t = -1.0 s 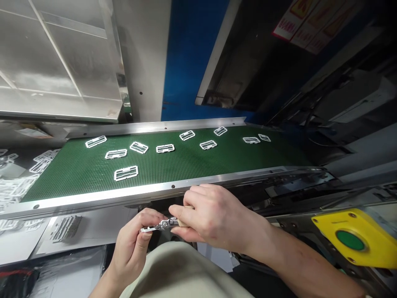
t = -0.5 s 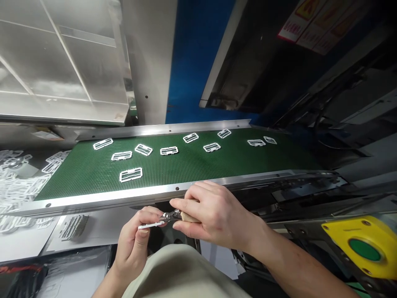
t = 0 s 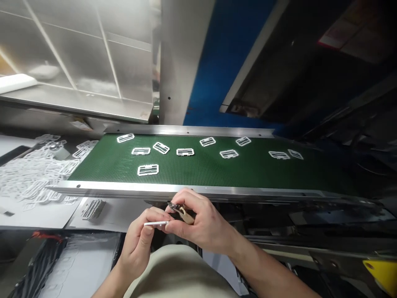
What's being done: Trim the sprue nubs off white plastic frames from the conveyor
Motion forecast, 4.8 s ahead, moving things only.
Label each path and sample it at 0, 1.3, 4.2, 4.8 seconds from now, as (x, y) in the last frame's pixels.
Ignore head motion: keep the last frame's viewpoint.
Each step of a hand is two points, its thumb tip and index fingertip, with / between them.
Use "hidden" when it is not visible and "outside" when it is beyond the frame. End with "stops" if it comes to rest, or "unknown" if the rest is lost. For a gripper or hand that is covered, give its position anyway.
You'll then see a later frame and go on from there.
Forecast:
small cutting pliers with beige handles: (181, 213) (162, 206) (251, 240) (207, 202)
white plastic frame: (156, 223) (69, 214) hidden hidden
white plastic frame: (125, 138) (125, 138) (121, 138) (173, 200)
left hand: (147, 223)/(165, 223) (76, 211)/(72, 208) (123, 141)/(121, 136) (162, 205)/(157, 186)
right hand: (163, 227)/(170, 214) (151, 209)/(153, 209) (249, 238)/(245, 230) (187, 199)/(192, 200)

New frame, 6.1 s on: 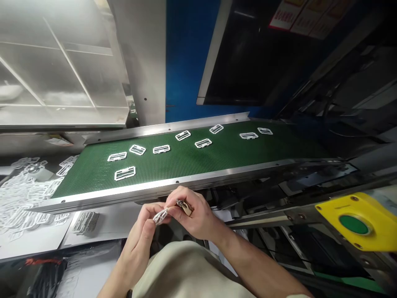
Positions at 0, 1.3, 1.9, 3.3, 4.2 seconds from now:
small cutting pliers with beige handles: (184, 206) (178, 207) (175, 206) (160, 212) (157, 213)
white plastic frame: (161, 216) (154, 210) (152, 211) (145, 218) (143, 219)
left hand: (151, 218)/(164, 213) (157, 216)/(158, 195) (155, 215)/(155, 195) (135, 222)/(154, 212) (133, 222)/(153, 215)
right hand: (167, 211)/(169, 206) (169, 219)/(168, 201) (170, 207)/(168, 199) (158, 217)/(159, 204) (155, 214)/(161, 207)

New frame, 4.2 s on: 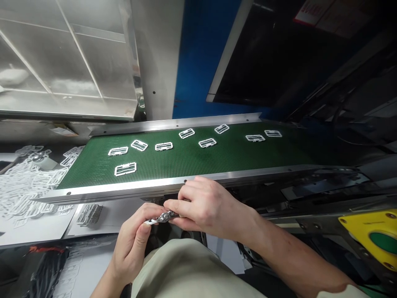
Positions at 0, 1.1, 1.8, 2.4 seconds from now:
small cutting pliers with beige handles: (170, 215) (177, 216) (154, 198) (143, 210)
white plastic frame: (155, 220) (151, 224) (132, 212) (76, 227)
left hand: (146, 223)/(166, 217) (137, 227)/(160, 223) (131, 224)/(120, 211) (81, 229)/(72, 227)
right hand: (169, 216)/(174, 208) (160, 230)/(165, 219) (143, 203)/(149, 207) (135, 218)/(139, 222)

